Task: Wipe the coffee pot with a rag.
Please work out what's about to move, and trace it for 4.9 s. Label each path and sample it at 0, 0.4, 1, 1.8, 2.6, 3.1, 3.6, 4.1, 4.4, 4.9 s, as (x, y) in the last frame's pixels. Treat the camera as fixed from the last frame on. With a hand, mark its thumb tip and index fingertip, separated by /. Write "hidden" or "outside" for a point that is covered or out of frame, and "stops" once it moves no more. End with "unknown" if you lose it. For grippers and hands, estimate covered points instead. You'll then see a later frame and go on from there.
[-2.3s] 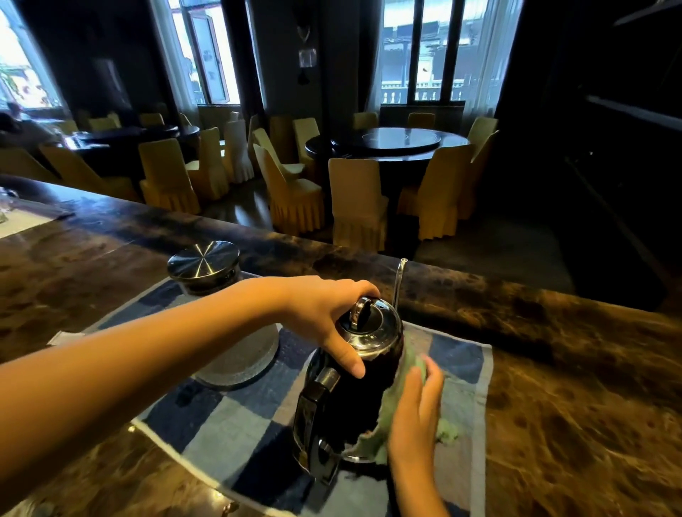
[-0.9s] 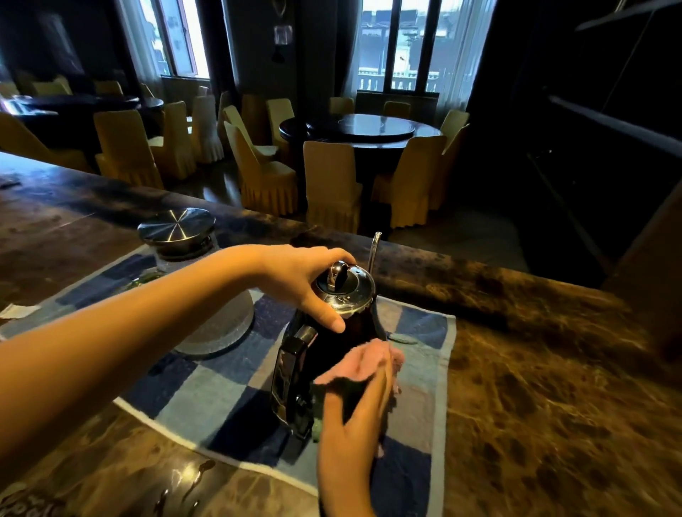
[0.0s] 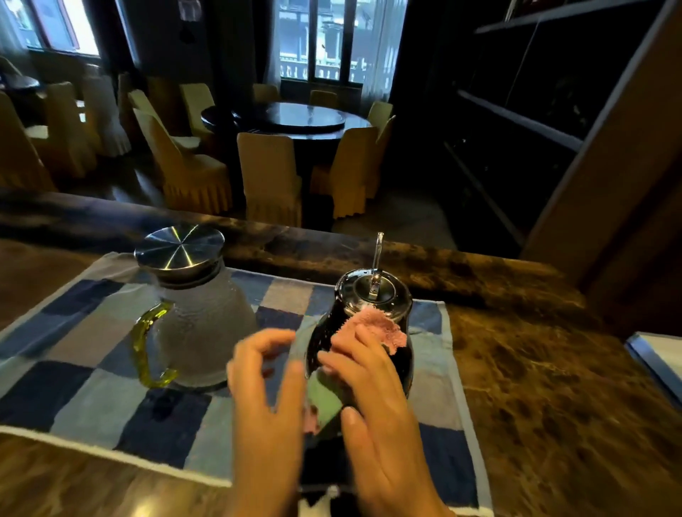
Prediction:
green and pink rag: (346, 368) (362, 359) (367, 412) (376, 444) (325, 313) (344, 315) (336, 291) (322, 302) (325, 323) (320, 315)
left hand: (310, 358)/(306, 334) (377, 378)/(358, 333) (371, 408)/(350, 408) (338, 444)/(360, 462) (347, 268)/(365, 261) (348, 265)/(375, 261) (338, 281)/(364, 277) (337, 292)/(367, 296) (328, 312)/(346, 323) (325, 308)/(346, 320)
right hand: (342, 394)/(318, 352) (352, 261)/(335, 257) (342, 270)/(330, 278) (342, 275)/(335, 263) (348, 269)/(340, 268) (353, 264)/(349, 250) (358, 258)/(350, 257) (363, 258)/(353, 258) (365, 258)/(362, 246) (364, 259)/(356, 257)

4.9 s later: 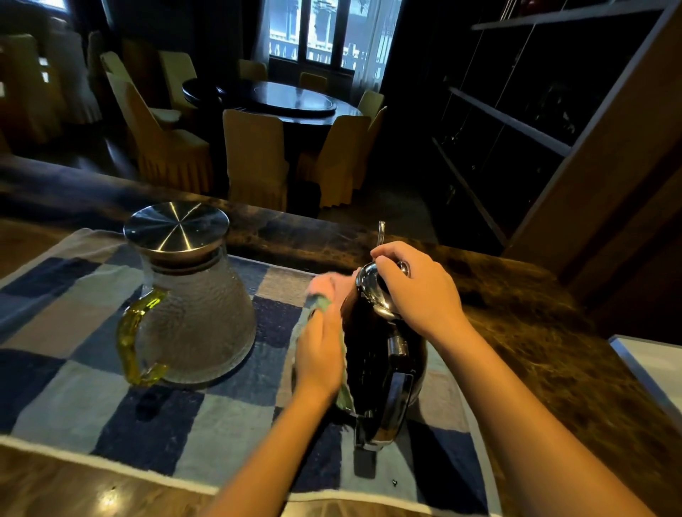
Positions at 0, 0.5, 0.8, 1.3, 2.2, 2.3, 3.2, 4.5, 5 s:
green and pink rag: (327, 309) (343, 253) (333, 304) (327, 313) (356, 264) (324, 317) (365, 261) hidden (351, 282)
left hand: (334, 302)/(354, 315) (364, 253)/(379, 252) (338, 293)/(361, 284) (336, 313)/(356, 314) (343, 262)/(373, 278) (319, 297)/(342, 301) (349, 237)/(388, 244) (353, 248)/(388, 276) (352, 254)/(382, 263)
right hand: (381, 251)/(370, 249) (380, 256)/(369, 259) (381, 256)/(369, 260) (379, 257)/(384, 233) (381, 253)/(392, 224) (380, 255)/(390, 225) (381, 257)/(388, 228) (378, 260)/(366, 257) (380, 258)/(378, 242)

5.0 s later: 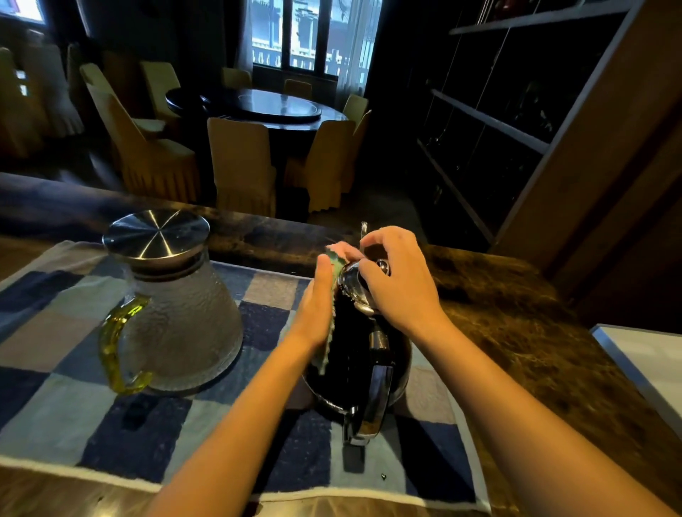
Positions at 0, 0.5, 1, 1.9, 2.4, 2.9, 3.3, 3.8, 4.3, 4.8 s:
green and pink rag: (335, 282) (334, 299) (319, 319) (311, 299) (337, 271) (343, 257) (326, 286) (308, 307) (299, 335) (359, 261)
left hand: (333, 254)/(364, 262) (328, 257)/(360, 260) (346, 305)/(354, 276) (315, 310)/(322, 300) (329, 264)/(344, 273) (334, 250)/(363, 263) (322, 287)/(350, 271) (304, 310)/(319, 301) (341, 251)/(369, 284) (348, 231)/(380, 258)
right hand: (361, 258)/(359, 242) (363, 256)/(364, 239) (364, 258)/(366, 238) (365, 259)/(367, 239) (365, 258)/(359, 250) (365, 258)/(363, 250) (366, 261)/(362, 247) (367, 257)/(356, 255) stops

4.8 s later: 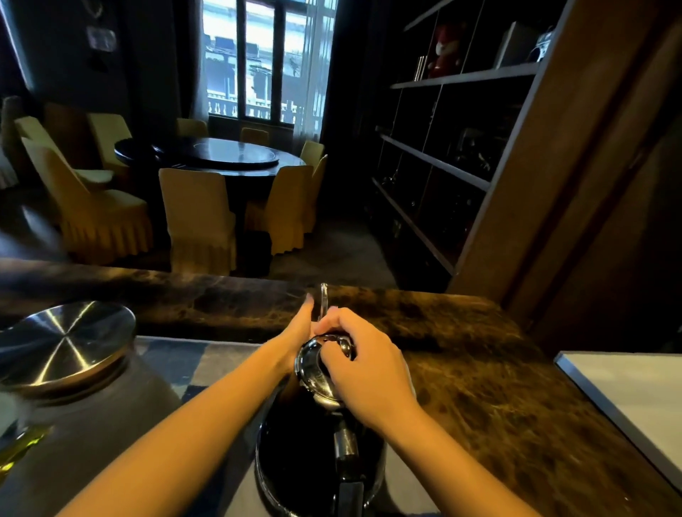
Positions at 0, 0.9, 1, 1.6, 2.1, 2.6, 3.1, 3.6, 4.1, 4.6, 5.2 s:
green and pink rag: (323, 323) (272, 401) (263, 414) (315, 358) (348, 357) (318, 360) (371, 381) (373, 360) (380, 370) (350, 426) (337, 491)
left hand: (309, 290)/(344, 319) (307, 347)/(321, 351) (301, 326)/(330, 343) (323, 376)/(312, 336) (349, 394)/(292, 345) (342, 423)/(302, 375) (349, 418)/(312, 375) (361, 423)/(315, 374) (324, 406)/(317, 377) (341, 457)/(354, 478) outside/(366, 505)
right hand: (324, 339)/(314, 335) (323, 333)/(317, 334) (323, 322)/(317, 329) (344, 324)/(328, 325) (346, 379)/(346, 371) (315, 368)/(303, 359) (371, 390)/(391, 382) (354, 338)/(368, 348) (365, 351)/(389, 361) (348, 425)/(343, 416) (337, 510)/(343, 480)

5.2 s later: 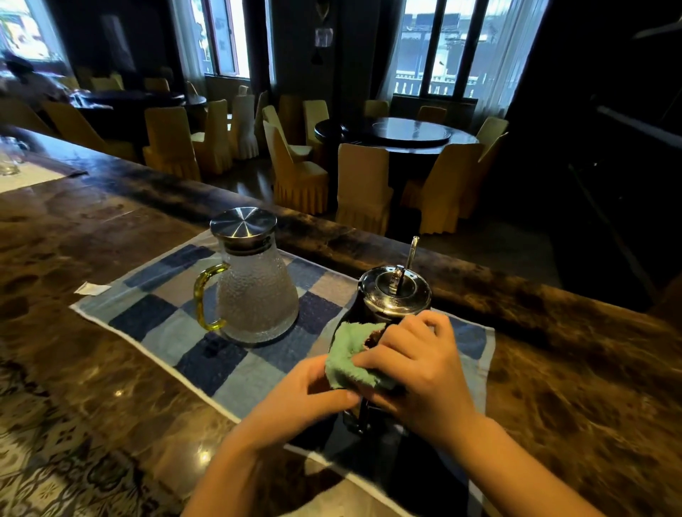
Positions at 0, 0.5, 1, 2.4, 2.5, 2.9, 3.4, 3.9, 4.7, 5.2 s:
green and pink rag: (355, 357) (337, 373) (375, 358) (364, 396) (355, 396) (386, 376) (353, 377) (366, 392) (363, 396) (348, 421)
left hand: (358, 394)/(373, 377) (356, 371)/(374, 367) (359, 349)/(357, 389) (354, 372)/(352, 350) (366, 375)/(356, 345) (362, 333)/(386, 358) (311, 350)/(315, 331) (373, 370)/(375, 381) (371, 368)/(361, 347) (364, 406)/(354, 424)
right hand: (351, 367)/(362, 353) (340, 380)/(352, 383) (361, 329)/(375, 334) (356, 309)/(368, 271) (356, 307)/(370, 270) (357, 304)/(377, 272) stops

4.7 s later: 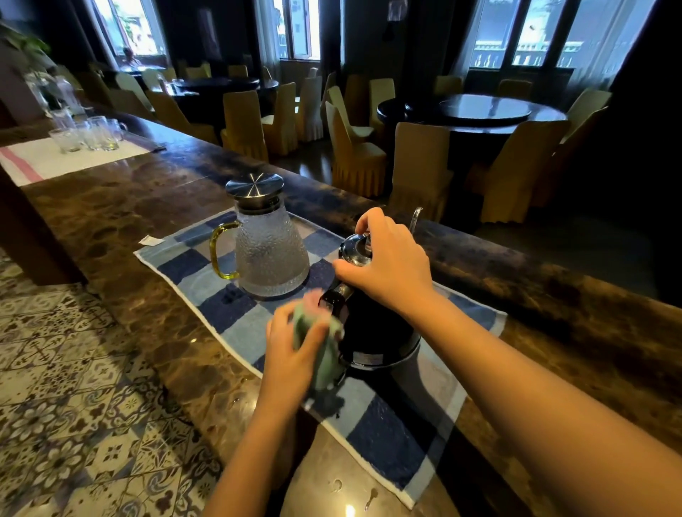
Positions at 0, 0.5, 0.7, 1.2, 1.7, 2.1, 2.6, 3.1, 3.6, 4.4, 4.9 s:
green and pink rag: (320, 341) (318, 368) (318, 381) (309, 364) (300, 344) (317, 285) (331, 259) (355, 245) (380, 231) (348, 235) (403, 239)
left hand: (329, 317)/(327, 299) (330, 355)/(327, 374) (300, 343)/(320, 376) unknown
right hand: (334, 261)/(358, 234) (331, 260)/(358, 236) (330, 261)/(359, 236) (331, 258)/(358, 234) (334, 260)/(357, 235) (331, 260)/(357, 235) (331, 255)/(355, 231) (356, 233)/(363, 228) (358, 222)/(384, 217) (366, 206)/(358, 211) (397, 228)/(414, 228)

